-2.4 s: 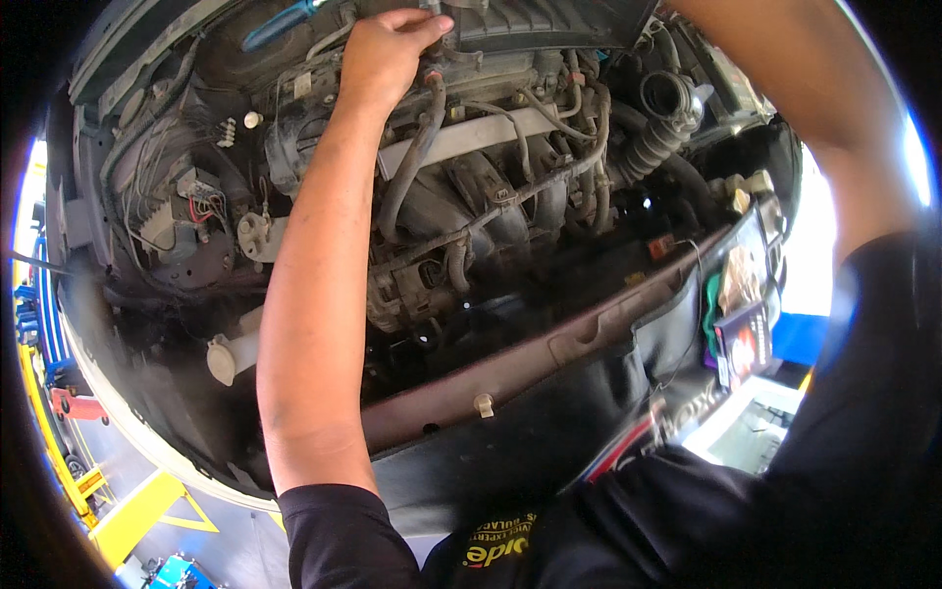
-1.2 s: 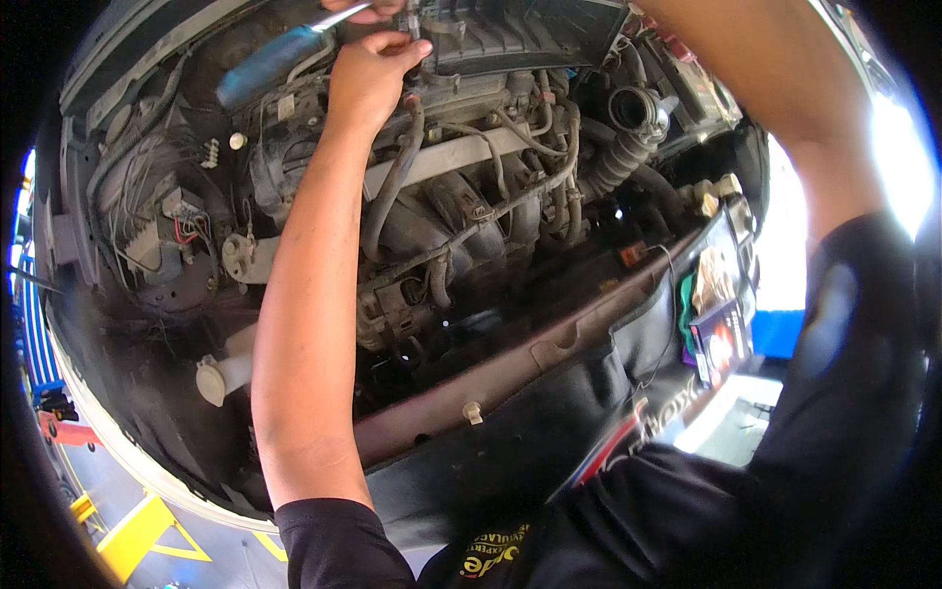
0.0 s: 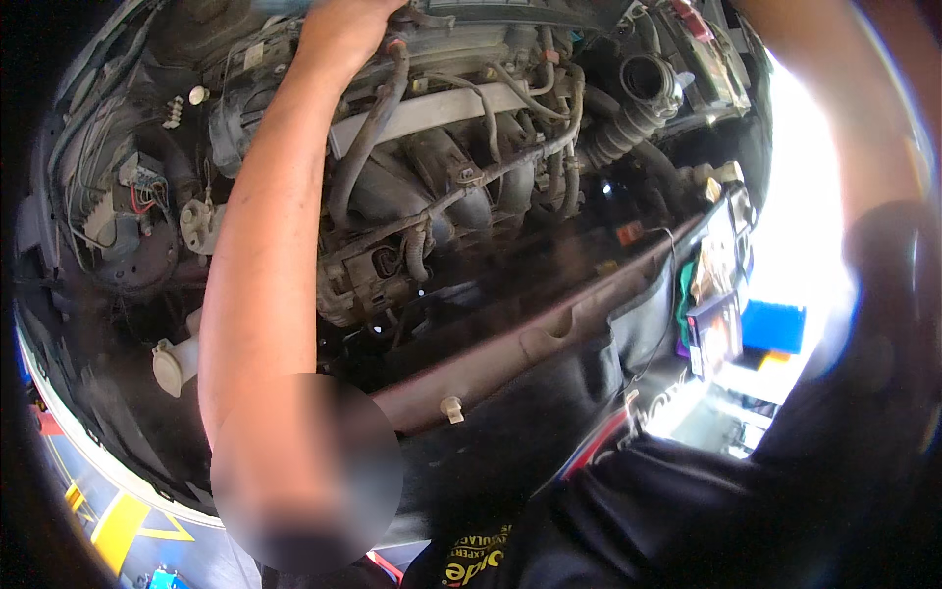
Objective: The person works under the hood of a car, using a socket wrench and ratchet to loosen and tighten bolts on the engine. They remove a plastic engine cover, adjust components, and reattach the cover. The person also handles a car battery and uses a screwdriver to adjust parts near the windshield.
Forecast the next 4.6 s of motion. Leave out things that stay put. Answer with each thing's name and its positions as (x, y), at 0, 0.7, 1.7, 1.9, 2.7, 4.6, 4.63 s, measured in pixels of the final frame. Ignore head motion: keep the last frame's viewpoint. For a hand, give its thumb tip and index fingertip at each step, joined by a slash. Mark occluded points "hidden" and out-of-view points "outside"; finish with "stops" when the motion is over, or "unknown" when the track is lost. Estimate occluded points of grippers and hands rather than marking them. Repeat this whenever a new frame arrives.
blue-handled ratchet with socket extension: hidden outside outside outside outside (589, 375) (590, 375)
right hand: outside outside outside outside outside (623, 381)/(622, 354) (623, 381)/(621, 354)

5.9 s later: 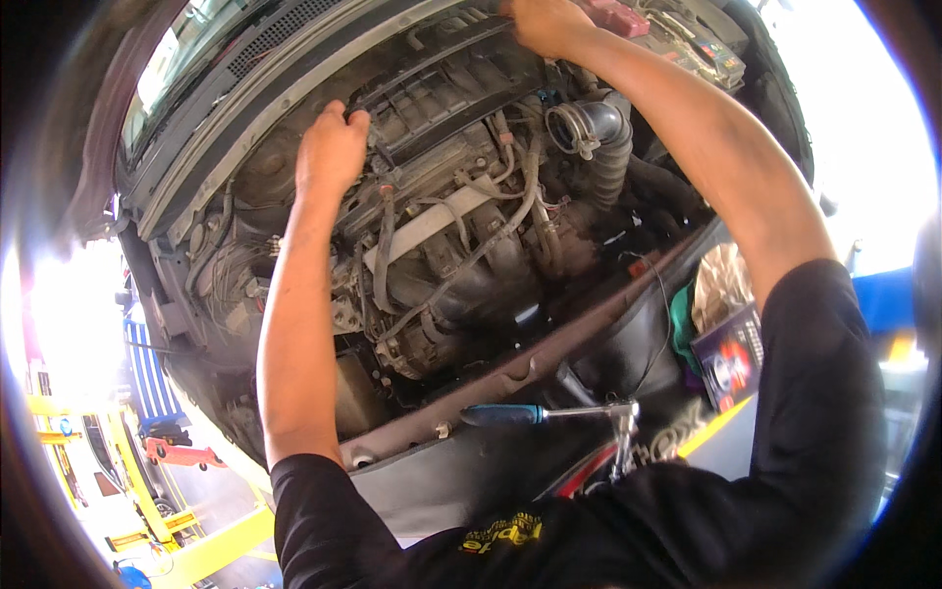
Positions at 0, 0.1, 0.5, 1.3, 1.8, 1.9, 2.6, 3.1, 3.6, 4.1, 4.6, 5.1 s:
left hand: (359, 107)/(343, 113) (351, 107)/(334, 114) (361, 100)/(343, 108) (347, 110)/(334, 137) (358, 104)/(341, 126) (344, 112)/(336, 138) (344, 115)/(335, 139) (358, 103)/(344, 127) (344, 118)/(334, 140) (361, 94)/(348, 120) (360, 110)/(344, 135) (374, 121)/(357, 141)
right hand: (521, 21)/(521, 14) (515, 28)/(521, 28) (526, 29)/(532, 24) (505, 20)/(510, 19) (519, 24)/(526, 21) (500, 19)/(510, 16) (514, 18)/(512, 13) (523, 20)/(517, 14) (508, 11)/(496, 3) (519, 14)/(504, 4) (526, 30)/(510, 13) (409, 66)/(432, 66)

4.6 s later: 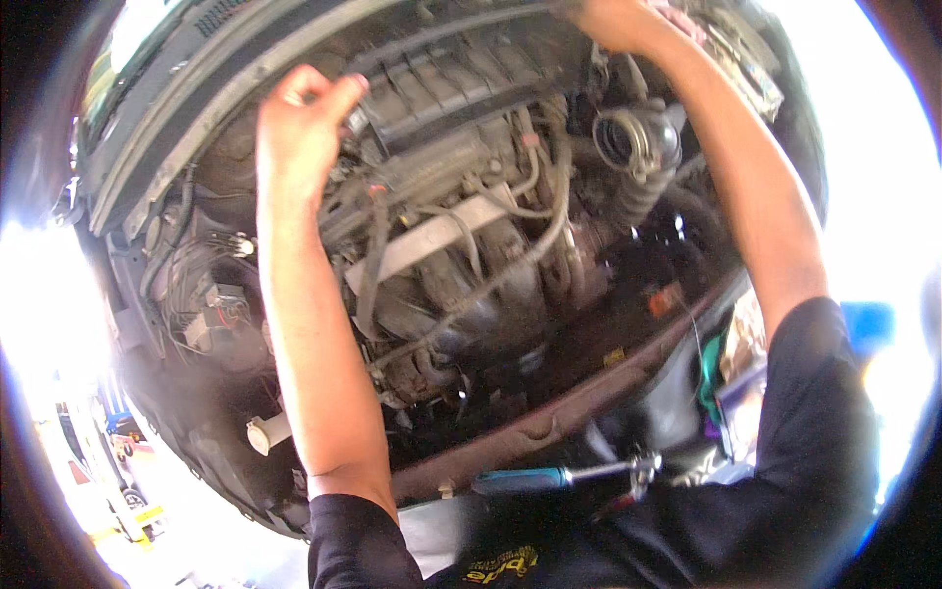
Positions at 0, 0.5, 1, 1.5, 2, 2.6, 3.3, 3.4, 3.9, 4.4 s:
black ribbed plastic air filter housing: (468, 77) (474, 73) (483, 77) (446, 92) (448, 86) (442, 94) (474, 93) (479, 91) (473, 89) (482, 87)
left hand: (360, 81)/(335, 113) (376, 97)/(351, 122) (361, 71)/(364, 81) (401, 42)/(411, 50) (410, 33)/(418, 43) (404, 25)/(408, 32) (352, 80)/(366, 73) (357, 73)/(373, 69) stops
right hand: (570, 15)/outside (423, 36)/(448, 41) (435, 30)/(440, 34) (431, 25)/(420, 38) (449, 16)/(433, 25) (476, 4)/(459, 11) (480, 16)/(471, 20) (484, 16)/(476, 20) stops

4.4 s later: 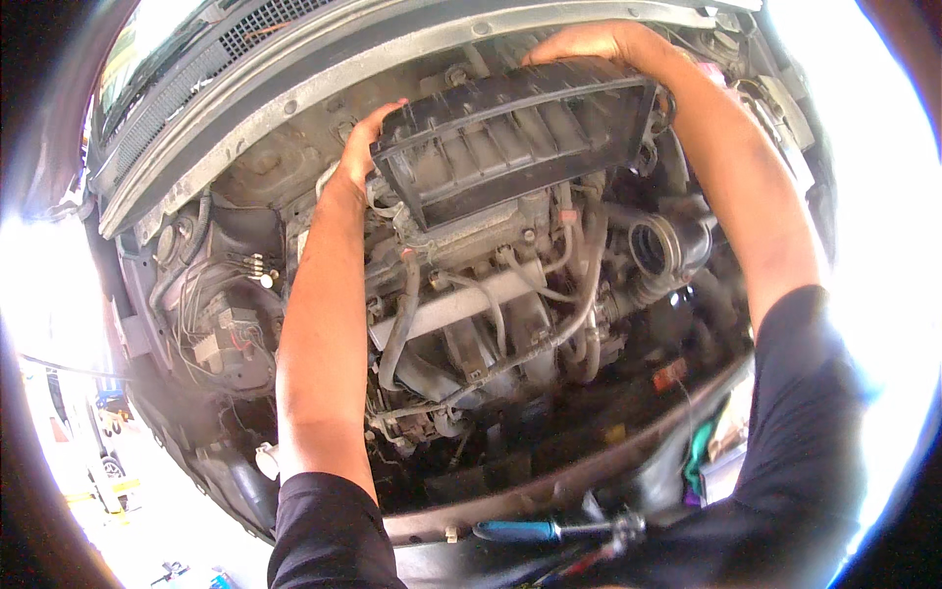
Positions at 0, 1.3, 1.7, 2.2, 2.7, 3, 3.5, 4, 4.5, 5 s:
black ribbed plastic air filter housing: (515, 140) (519, 138) (519, 138) (519, 139) (515, 139) (520, 138) (506, 142) (509, 151) (503, 159) (522, 121)
left hand: (394, 106)/(408, 101) (399, 100)/(419, 105) (396, 99)/(416, 103) (400, 102)/(416, 102) (398, 102)/(413, 99) (400, 100)/(417, 99) (419, 92)/(409, 108) (415, 95)/(419, 93) (343, 105)/(360, 116) (395, 462)/(409, 433)
right hand: (531, 65)/(521, 65) (535, 61)/(527, 67) (537, 63)/(526, 68) (536, 63)/(527, 62) (536, 63)/(527, 65) (537, 62)/(530, 68) (520, 97)/(525, 62) (517, 96)/(520, 62) (515, 98)/(514, 62) (874, 367)/(882, 304)

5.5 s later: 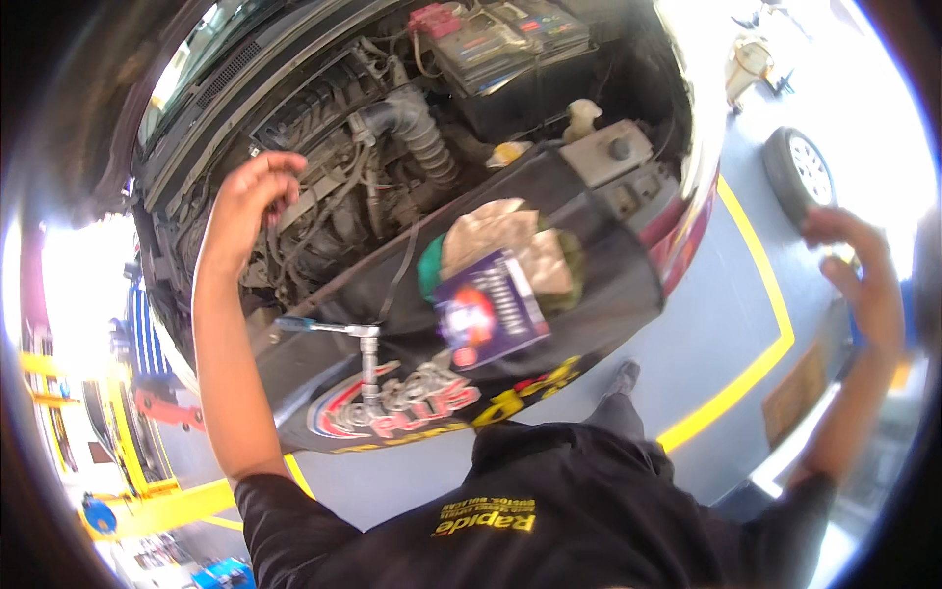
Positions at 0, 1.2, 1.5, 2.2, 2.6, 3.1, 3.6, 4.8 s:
black ribbed plastic air filter housing: (312, 106) (312, 106) (312, 106) (263, 143) (265, 137) (266, 127) (254, 151) (264, 131)
left hand: (282, 184)/(300, 171) (310, 121)/(295, 136) (313, 129)/(302, 142) (305, 133)/(283, 134) (310, 128)/(282, 128) (314, 125)/(286, 122) (300, 152)/(278, 138) (314, 128)/(287, 122)
right hand: (819, 261)/(814, 215) outside outside outside outside stops

